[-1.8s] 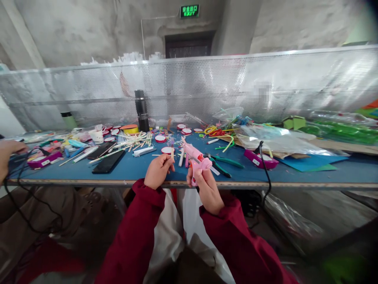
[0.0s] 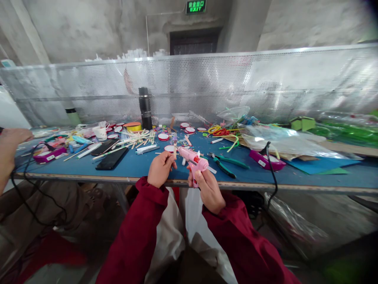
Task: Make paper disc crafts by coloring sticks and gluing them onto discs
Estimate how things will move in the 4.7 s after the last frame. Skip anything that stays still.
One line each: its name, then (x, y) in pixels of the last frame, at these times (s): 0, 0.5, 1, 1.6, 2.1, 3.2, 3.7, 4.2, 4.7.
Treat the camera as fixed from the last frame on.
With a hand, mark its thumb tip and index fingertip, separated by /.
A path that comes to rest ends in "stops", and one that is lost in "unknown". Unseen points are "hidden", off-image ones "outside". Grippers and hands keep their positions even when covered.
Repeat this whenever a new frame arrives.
right hand: (197, 168)/(185, 171) (197, 169)/(186, 172) (197, 169)/(188, 179) (196, 170)/(191, 185) (196, 170)/(191, 186) (195, 171)/(191, 186) (195, 171)/(191, 186) stops

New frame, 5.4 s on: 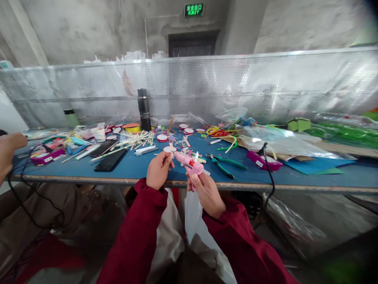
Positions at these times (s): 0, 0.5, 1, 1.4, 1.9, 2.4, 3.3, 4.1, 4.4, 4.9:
pink hot glue gun: (190, 163) (190, 163) (190, 163) (190, 164) (191, 165) (191, 165) (192, 165) (193, 166) (195, 165) (223, 157)
right hand: (193, 173)/(189, 187) (193, 173)/(189, 186) (193, 174)/(188, 186) (193, 174)/(187, 184) (194, 174)/(187, 184) (194, 175)/(187, 184) (195, 174)/(188, 185) (197, 174)/(194, 190) (199, 173)/(194, 185) (226, 166)/(217, 171)

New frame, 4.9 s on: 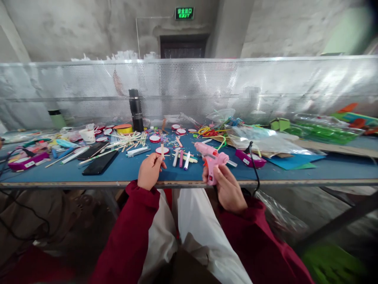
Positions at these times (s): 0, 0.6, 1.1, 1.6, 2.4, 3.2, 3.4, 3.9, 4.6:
pink hot glue gun: (212, 156) (219, 156) (223, 157) (228, 158) stops
pale wooden craft stick: (162, 151) (165, 153) (166, 154) (166, 155) (169, 155) (171, 149) (171, 149) (173, 147) (172, 143)
left hand: (162, 156)/(164, 161) (164, 159)/(165, 163) (163, 159)/(165, 164) (165, 159)/(166, 164) (167, 160)/(166, 167) (168, 153)/(161, 149) (167, 154)/(164, 146) (159, 142)/(159, 140) (162, 154)/(158, 157)
right hand: (215, 165)/(207, 170) (226, 158)/(222, 154) (225, 157)/(223, 151) (183, 151)/(181, 155) (171, 139)/(175, 145) (177, 135)/(180, 142) (179, 135)/(180, 142) (181, 134)/(184, 141) (178, 135)/(179, 140)

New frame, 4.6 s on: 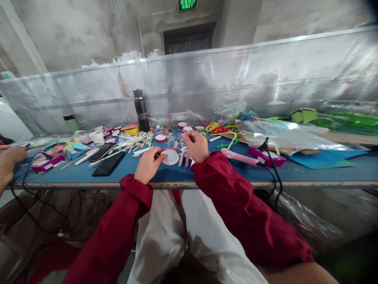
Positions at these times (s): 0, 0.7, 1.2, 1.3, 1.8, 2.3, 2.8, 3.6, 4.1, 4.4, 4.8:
pale wooden craft stick: (178, 142) (174, 146) (173, 148) (173, 148) (172, 148) (172, 148) (172, 148) hidden hidden hidden hidden
right hand: (182, 134)/(183, 140) (176, 139)/(177, 144) (174, 140)/(176, 145) (174, 140)/(175, 145) (174, 141)/(175, 146) (174, 141)/(177, 146) (174, 141)/(176, 146) (182, 139)/(175, 142) (182, 141)/(174, 144) stops

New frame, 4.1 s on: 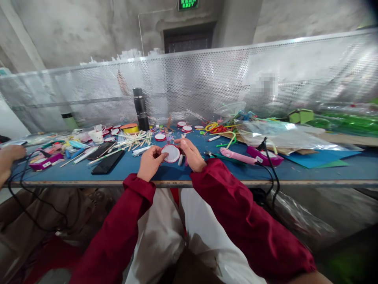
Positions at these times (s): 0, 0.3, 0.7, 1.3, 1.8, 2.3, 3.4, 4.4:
red and white paper disc: (170, 154) (170, 154) (171, 155) (172, 157) (171, 155) (171, 155) (172, 157) (155, 155)

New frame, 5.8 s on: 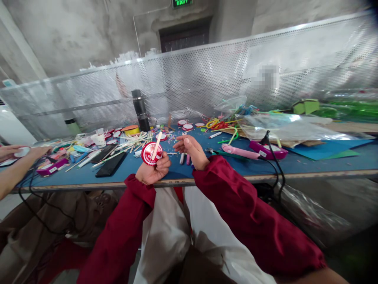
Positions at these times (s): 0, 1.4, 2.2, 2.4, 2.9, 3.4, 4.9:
red and white paper disc: (152, 153) (172, 149) stops
left hand: (165, 152)/(163, 156) (161, 141)/(168, 143) (156, 144)/(166, 143) stops
right hand: (185, 137)/(178, 140) (177, 146)/(180, 150) stops

